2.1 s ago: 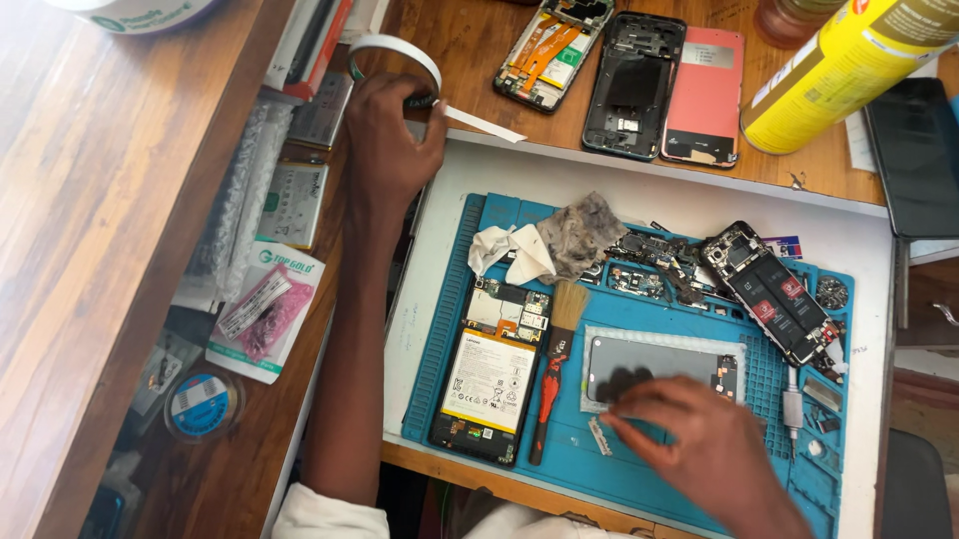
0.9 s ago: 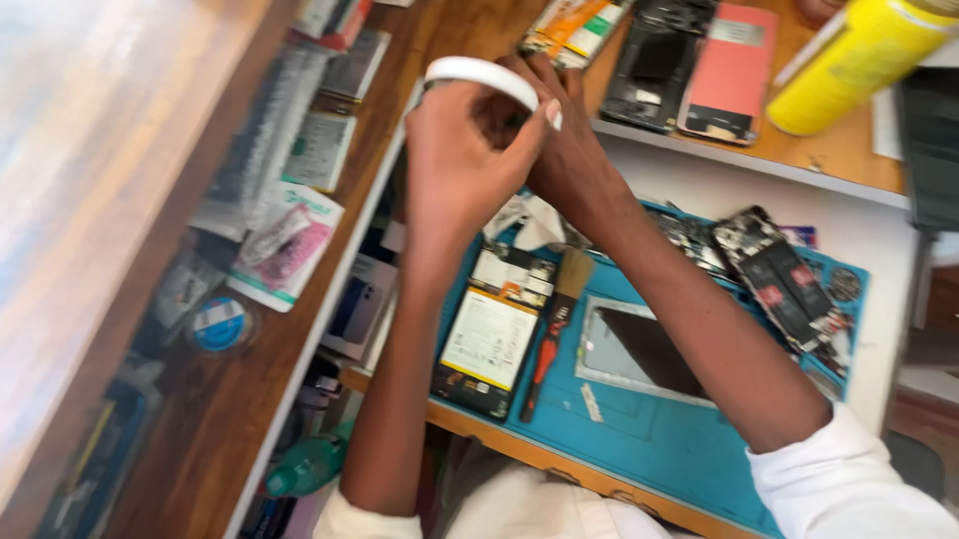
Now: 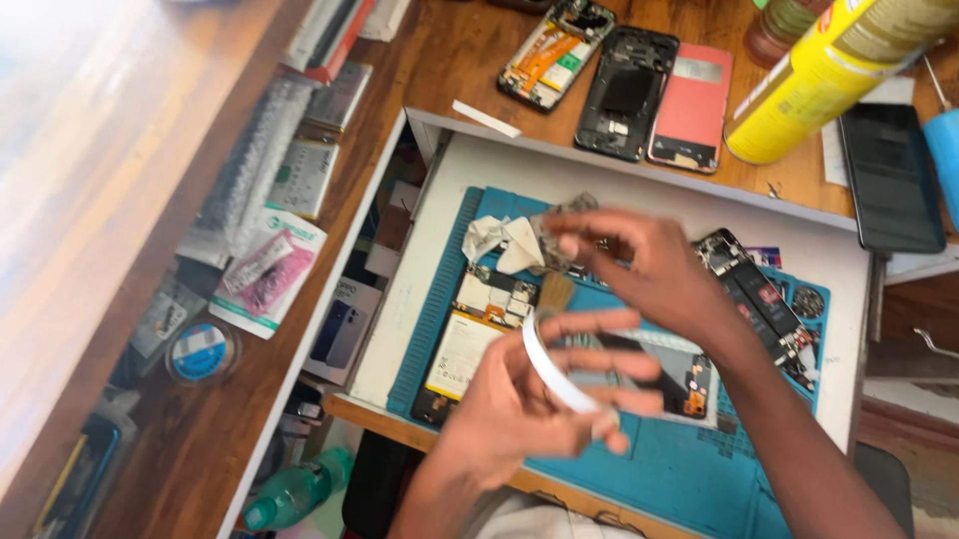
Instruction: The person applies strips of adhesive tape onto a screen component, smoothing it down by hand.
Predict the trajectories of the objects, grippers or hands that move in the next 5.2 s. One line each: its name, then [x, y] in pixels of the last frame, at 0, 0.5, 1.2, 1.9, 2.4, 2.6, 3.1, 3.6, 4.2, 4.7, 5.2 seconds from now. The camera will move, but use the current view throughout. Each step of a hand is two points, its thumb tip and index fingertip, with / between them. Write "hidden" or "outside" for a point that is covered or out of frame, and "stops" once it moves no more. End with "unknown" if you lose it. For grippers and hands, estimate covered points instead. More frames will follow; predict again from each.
white adhesive tape roll: [559, 368] [654, 394] [705, 402] [673, 401] [646, 372] [643, 370] [643, 370] [642, 369] [642, 362] [638, 371] [637, 371]
left hand: [601, 425]/[622, 324] [605, 404]/[632, 354] [672, 402]/[681, 378] [594, 388]/[606, 384] [550, 353]/[549, 329] [555, 358]/[560, 337] [563, 362]/[571, 337] stops
right hand: [560, 248]/[546, 226] [664, 349]/[640, 338] [733, 391]/[708, 373] [646, 417]/[636, 387] [614, 354]/[613, 334] [608, 347]/[610, 330] stops

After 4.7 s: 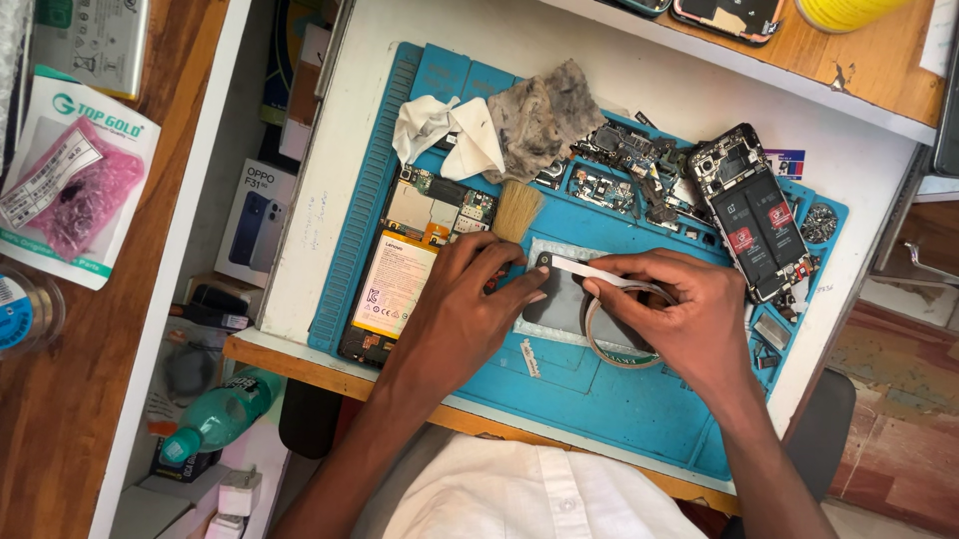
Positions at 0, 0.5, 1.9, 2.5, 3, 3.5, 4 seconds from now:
white adhesive tape roll: [631, 322] [629, 321] [651, 315] stops
left hand: [531, 304]/[544, 275] [529, 304]/[544, 274] [540, 301]/[543, 256] stops
right hand: [592, 283]/[601, 259] [593, 282]/[602, 258] [611, 306]/[605, 275] stops

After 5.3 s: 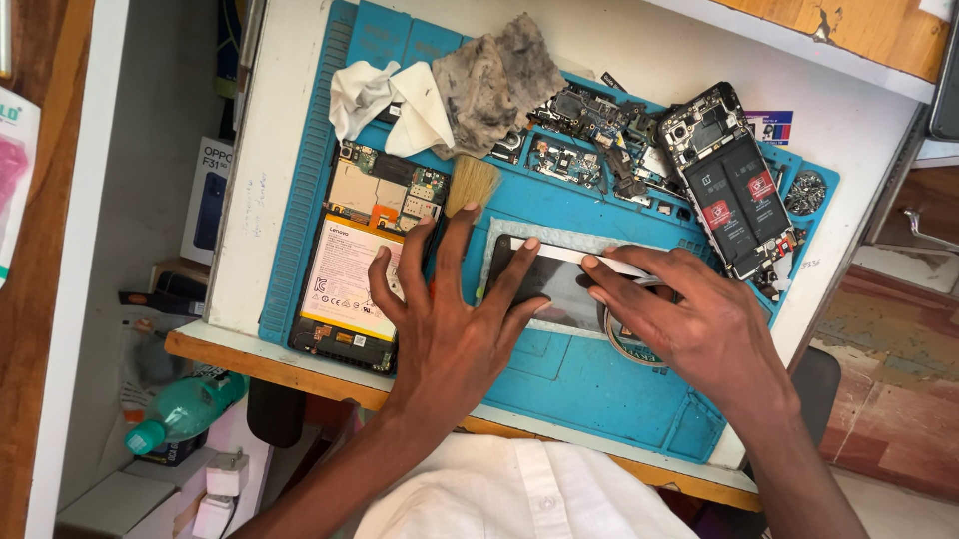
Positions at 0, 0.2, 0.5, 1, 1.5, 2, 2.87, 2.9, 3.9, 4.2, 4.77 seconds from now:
white adhesive tape roll: [647, 319] [647, 319] [646, 320] [645, 322] [654, 326] [671, 324] [671, 321] [671, 321] [703, 319] stops
left hand: [539, 308]/[535, 247] [538, 308]/[535, 246] [538, 306]/[531, 242] [538, 303]/[520, 239] [598, 319]/[592, 259] [586, 329]/[587, 259] [582, 327]/[584, 258] [581, 327]/[584, 258] [586, 334]/[593, 260] stops
right hand: [606, 303]/[590, 270] [606, 303]/[589, 272] [602, 301]/[592, 266] [602, 295]/[590, 266] [614, 285]/[619, 250] [631, 299]/[627, 274] [631, 295]/[628, 272] [631, 294]/[627, 271] [663, 304]/[653, 282] [664, 308]/[653, 285] [677, 302]/[632, 272]

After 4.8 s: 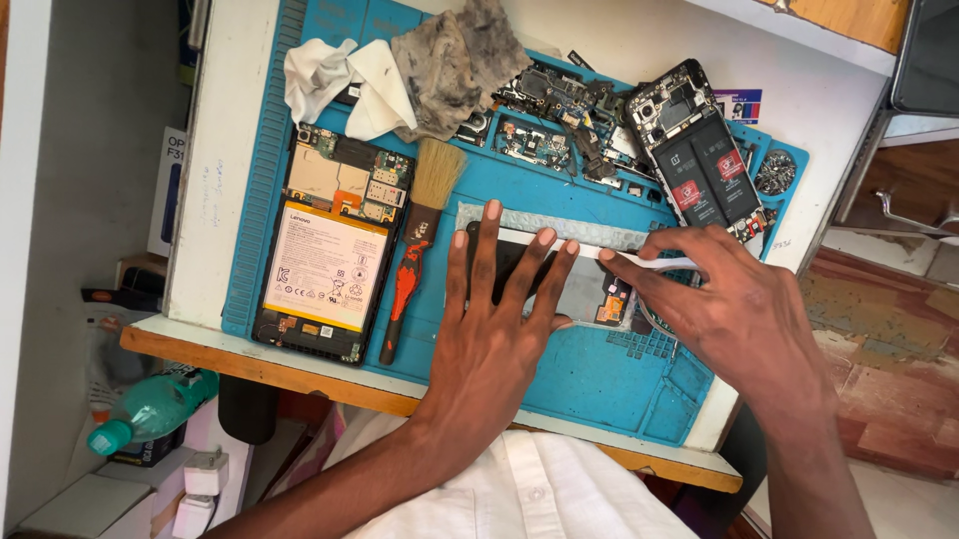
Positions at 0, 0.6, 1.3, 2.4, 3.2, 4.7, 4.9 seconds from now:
left hand: [559, 319]/[567, 243] [549, 306]/[553, 239] [597, 255]/[570, 306] [617, 250]/[593, 285] stops
right hand: [651, 286]/[604, 256] [635, 277]/[621, 248] [646, 263]/[659, 250] [646, 271]/[653, 251] [638, 280]/[645, 269] [638, 284]/[643, 279] [639, 288]/[644, 285]

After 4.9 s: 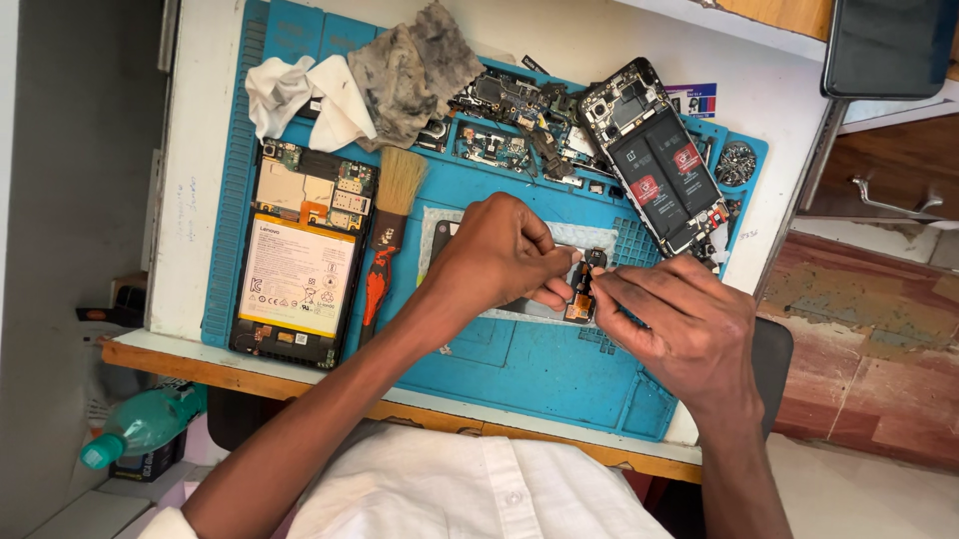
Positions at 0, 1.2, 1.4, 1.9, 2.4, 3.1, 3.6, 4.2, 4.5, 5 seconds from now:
white adhesive tape roll: [637, 313] [566, 367] [562, 370] [587, 379] [751, 386] [725, 395] [702, 358] [583, 337] [557, 310] [539, 298]
left hand: [576, 256]/[557, 278] [503, 351]/[489, 365] [492, 369]/[485, 371] [505, 339]/[501, 319] [541, 303]/[551, 236] [542, 271]/[512, 141] [480, 287]/[436, 187] [475, 312]/[404, 203] [465, 318]/[423, 223] [469, 310]/[459, 261]
right hand: [601, 286]/[603, 282] [529, 369]/[531, 326] [530, 370]/[544, 303] [557, 368]/[561, 341] [725, 352]/[764, 320] [673, 386]/[684, 342] [648, 347]/[662, 303] [542, 333]/[545, 292] [517, 282]/[518, 249] [501, 261]/[501, 232]

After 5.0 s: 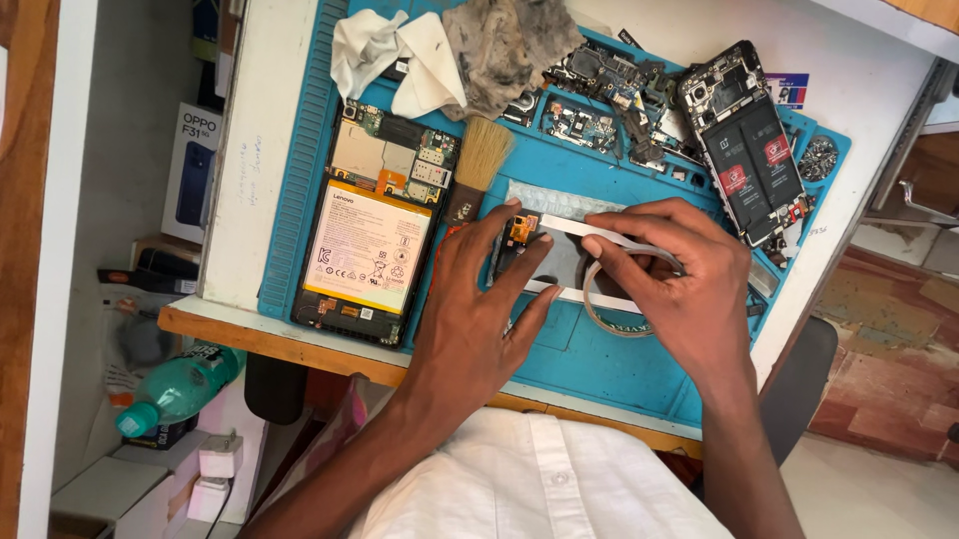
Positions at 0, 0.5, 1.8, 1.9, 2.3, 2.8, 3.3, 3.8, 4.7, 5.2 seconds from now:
white adhesive tape roll: [632, 287] [636, 294] [632, 292] [633, 291] [628, 294] [645, 294] [645, 290] [644, 290] [666, 293] [668, 294]
left hand: [549, 296]/[546, 244] [550, 294]/[549, 239] [549, 290]/[554, 232] [551, 288]/[552, 231] [553, 283]/[540, 224] [554, 284]/[533, 218] [552, 287]/[532, 222] [551, 284]/[532, 222] [567, 288]/[557, 220] [567, 289]/[559, 222]
right hand: [592, 247]/[594, 215] [594, 250]/[597, 218] [590, 246]/[594, 211] [591, 245]/[593, 212] [586, 246]/[588, 213] [587, 280]/[582, 236] [589, 273]/[585, 232] [587, 272]/[581, 228] [612, 272]/[606, 234] [615, 268]/[610, 234]

